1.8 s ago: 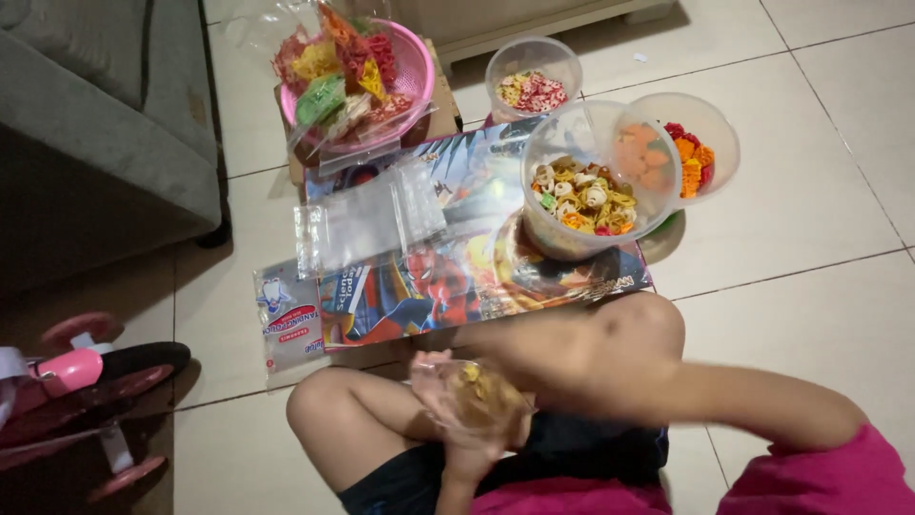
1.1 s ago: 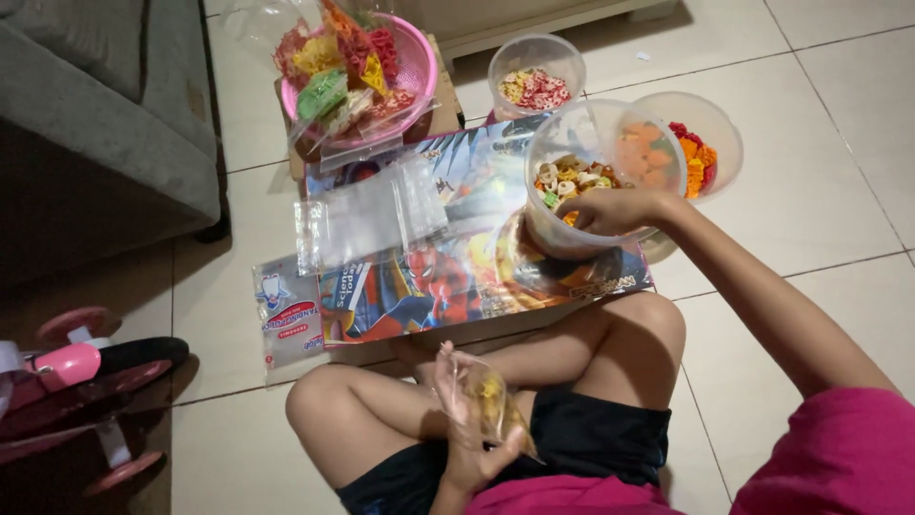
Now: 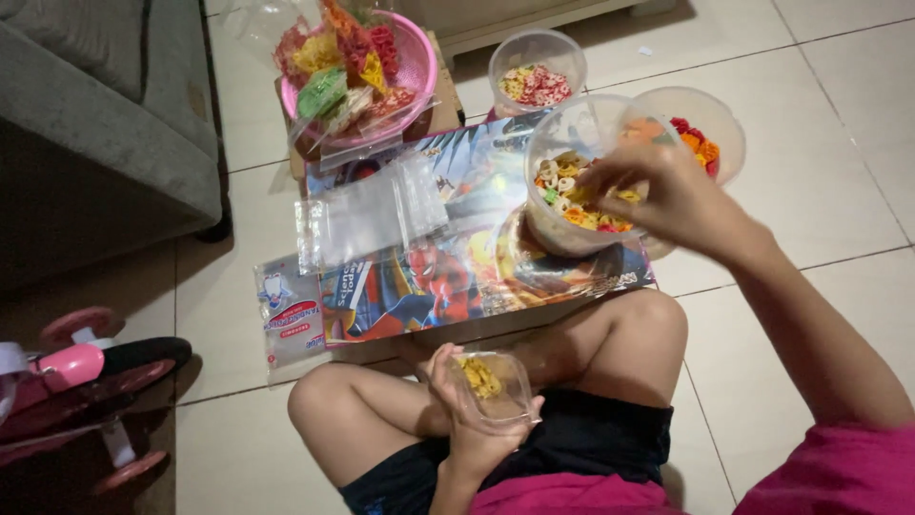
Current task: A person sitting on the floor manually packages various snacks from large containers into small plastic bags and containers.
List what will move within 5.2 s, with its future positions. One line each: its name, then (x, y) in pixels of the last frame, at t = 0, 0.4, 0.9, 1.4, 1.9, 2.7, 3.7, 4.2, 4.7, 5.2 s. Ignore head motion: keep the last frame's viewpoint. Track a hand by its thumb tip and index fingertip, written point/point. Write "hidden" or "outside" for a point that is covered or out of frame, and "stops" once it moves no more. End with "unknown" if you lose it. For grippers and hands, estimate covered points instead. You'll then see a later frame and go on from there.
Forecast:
small clear plastic bag with yellow snacks: (489, 388) (483, 386) (481, 388) (479, 386) (480, 388) (479, 387) (487, 400) (476, 396) stops
yellow-brown snack piece: hidden hidden hidden hidden hidden (606, 156) (481, 384) hidden hidden hidden
yellow-brown snack piece: hidden hidden hidden hidden hidden hidden hidden hidden (586, 183) (573, 220)
left hand: (541, 397)/(450, 346) (532, 397)/(442, 346) (529, 401)/(441, 347) (523, 403)/(440, 351) (524, 403)/(440, 351) (524, 400)/(439, 348) (537, 404)/(448, 353) (523, 401)/(434, 358) stops
right hand: (598, 213)/(583, 195) (630, 207)/(620, 193) (607, 224)/(603, 221) (591, 186)/(591, 185) (598, 163)/(590, 166) (614, 159)/(602, 142) (516, 413)/(481, 377) (599, 237)/(580, 223) (592, 214)/(578, 210) (592, 239)/(575, 215)

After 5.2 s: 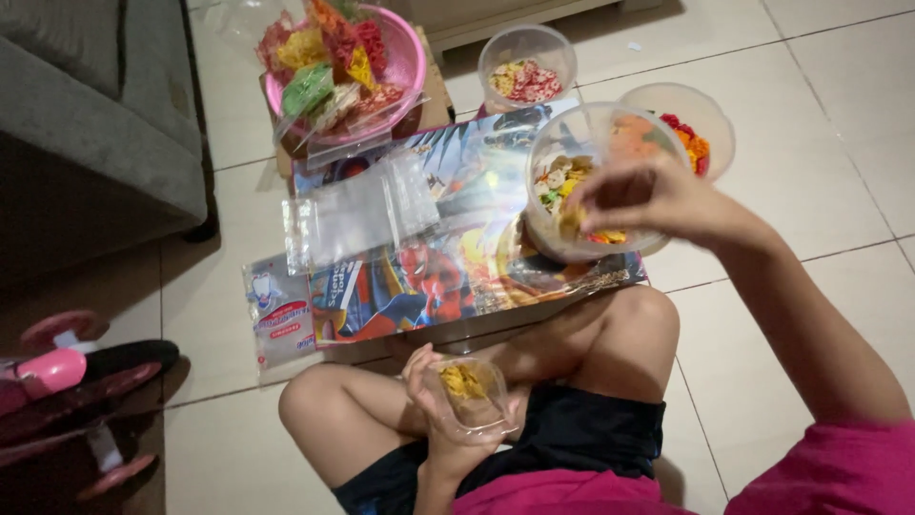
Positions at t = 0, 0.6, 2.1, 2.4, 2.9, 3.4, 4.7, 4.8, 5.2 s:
small clear plastic bag with yellow snacks: (470, 395) (465, 398) (449, 391) (445, 390) (461, 390) (480, 395) (473, 398) stops
left hand: (514, 400)/(430, 355) (497, 406)/(407, 352) (491, 403)/(402, 349) (490, 403)/(400, 350) (503, 404)/(419, 348) (542, 415)/(450, 357) (522, 411)/(441, 356) (521, 412)/(442, 355) (514, 409)/(427, 354)
right hand: (589, 238)/(573, 213) (498, 387)/(473, 359) (582, 246)/(573, 229) (576, 228)/(564, 224) (597, 175)/(580, 184) (518, 418)/(493, 404) (576, 258)/(564, 244) (572, 254)/(564, 242) (583, 243)/(568, 242)

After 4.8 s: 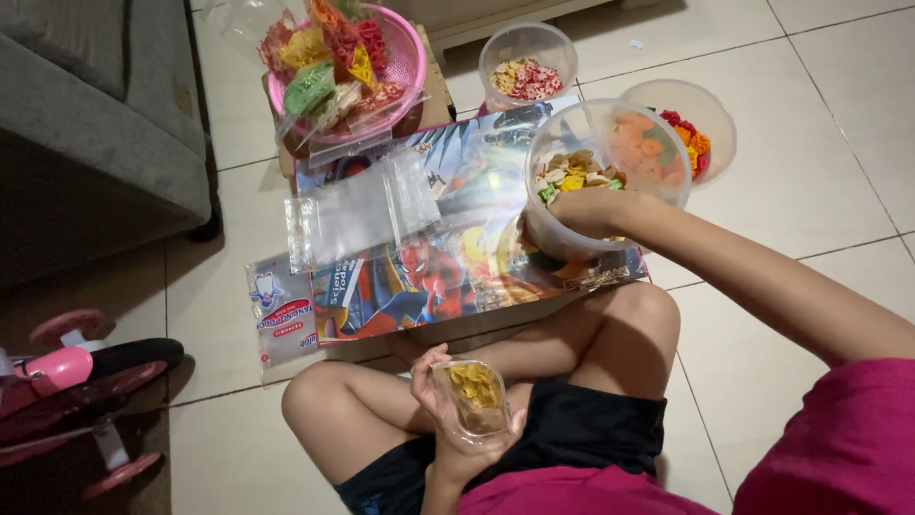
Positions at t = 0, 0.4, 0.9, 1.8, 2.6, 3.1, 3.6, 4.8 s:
small clear plastic bag with yellow snacks: (473, 396) (469, 393) (476, 393) (461, 398) (467, 398) (477, 396) (478, 402) (441, 395)
left hand: (521, 410)/(441, 354) (514, 407)/(426, 353) (521, 403)/(435, 352) (513, 396)/(414, 368) (509, 402)/(422, 362) (520, 400)/(431, 358) (520, 399)/(432, 366) (486, 404)/(387, 358)
right hand: (571, 252)/(563, 240) (583, 241)/(567, 240) (587, 195)/(568, 163) (583, 203)/(570, 189) (589, 233)/(588, 235) (564, 226)/(555, 227) (508, 385)/(484, 357) (589, 239)/(590, 234)

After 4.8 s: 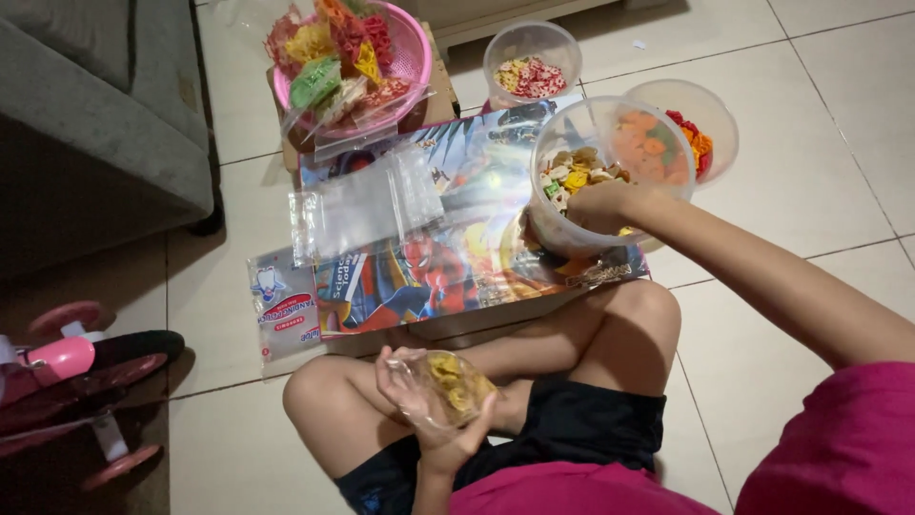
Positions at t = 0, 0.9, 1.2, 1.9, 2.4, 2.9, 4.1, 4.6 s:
small clear plastic bag with yellow snacks: (445, 388) (449, 387) (466, 387) (481, 401) (473, 404) (477, 384) (485, 406) (481, 398)
yellow-brown snack piece: hidden hidden (598, 147) (479, 397) hidden hidden hidden hidden
left hand: (489, 397)/(391, 349) (497, 394)/(405, 353) (513, 395)/(421, 349) (529, 408)/(443, 367) (457, 421)/(377, 348) (521, 406)/(434, 342) (535, 419)/(442, 371) (526, 412)/(434, 359)
right hand: (592, 235)/(593, 231) (590, 227)/(590, 225) (616, 167)/(616, 153) (504, 413)/(501, 381) (619, 200)/(611, 180) (622, 203)/(619, 196) (589, 177)/(570, 150) (583, 191)/(566, 165)

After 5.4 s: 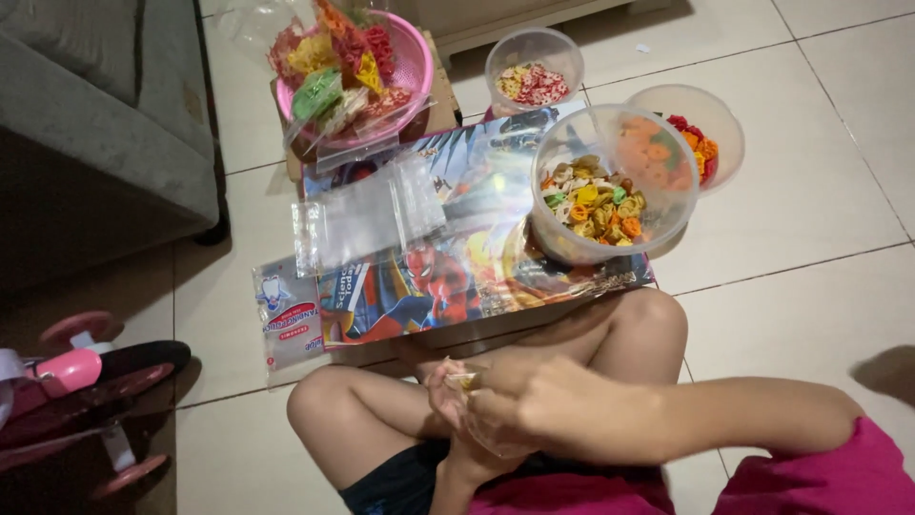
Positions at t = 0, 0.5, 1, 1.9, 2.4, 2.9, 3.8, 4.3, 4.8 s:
small clear plastic bag with yellow snacks: (472, 398) (484, 411) (486, 410) (485, 416) (479, 413) (483, 401) (465, 395) (465, 396) (482, 388)
white round snack piece: hidden hidden (583, 203) (519, 318) (479, 389) (475, 380) (461, 377) (460, 377) (474, 368)
left hand: (535, 421)/(440, 373) (531, 422)/(440, 370) (531, 422)/(440, 371) (529, 422)/(438, 378) (524, 427)/(435, 378) (531, 406)/(433, 366) (509, 394)/(419, 369) (510, 394)/(420, 365) (528, 389)/(431, 360)
right hand: (508, 418)/(484, 393) (576, 185)/(565, 185) (596, 219)/(579, 200) (523, 352)/(482, 316) (567, 187)/(562, 187) (568, 237)/(550, 214) (581, 194)/(564, 179) (589, 179)/(585, 176) (534, 288)/(518, 271)

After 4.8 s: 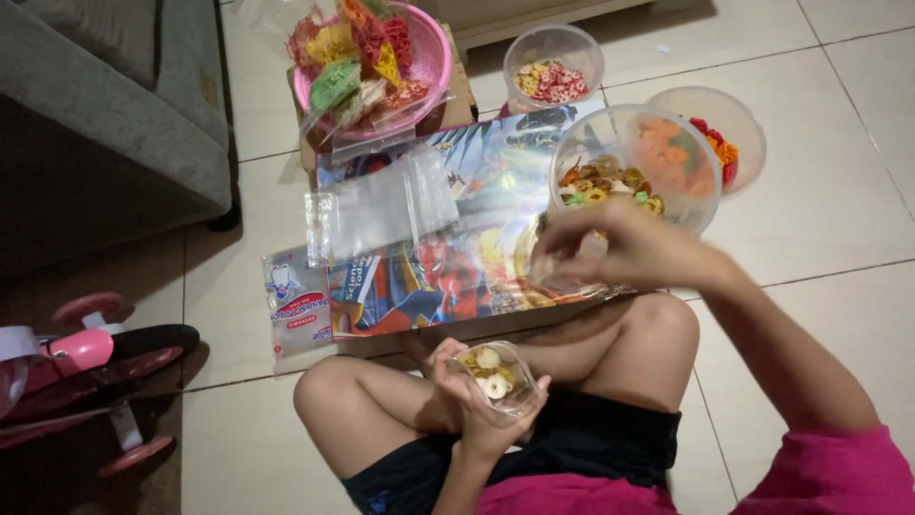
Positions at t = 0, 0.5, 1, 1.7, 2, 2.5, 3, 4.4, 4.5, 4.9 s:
small clear plastic bag with yellow snacks: (495, 378) (491, 389) (489, 379) (493, 388) (499, 389) (489, 396) (491, 393) (495, 390) (491, 385) (486, 383)
left hand: (541, 381)/(446, 348) (536, 393)/(450, 349) (525, 385)/(455, 335) (532, 386)/(452, 350) (537, 400)/(455, 357) (533, 398)/(450, 363) (532, 396)/(450, 357) (542, 391)/(454, 356) (534, 388)/(450, 357) (525, 387)/(446, 354)
right hand: (555, 280)/(540, 262) (529, 393)/(501, 373) (612, 174)/(591, 168) (598, 235)/(567, 207) (580, 369)/(539, 347) (588, 224)/(573, 225) (618, 184)/(608, 184) (538, 372)/(525, 341) (574, 284)/(574, 250) (573, 200)/(563, 197)

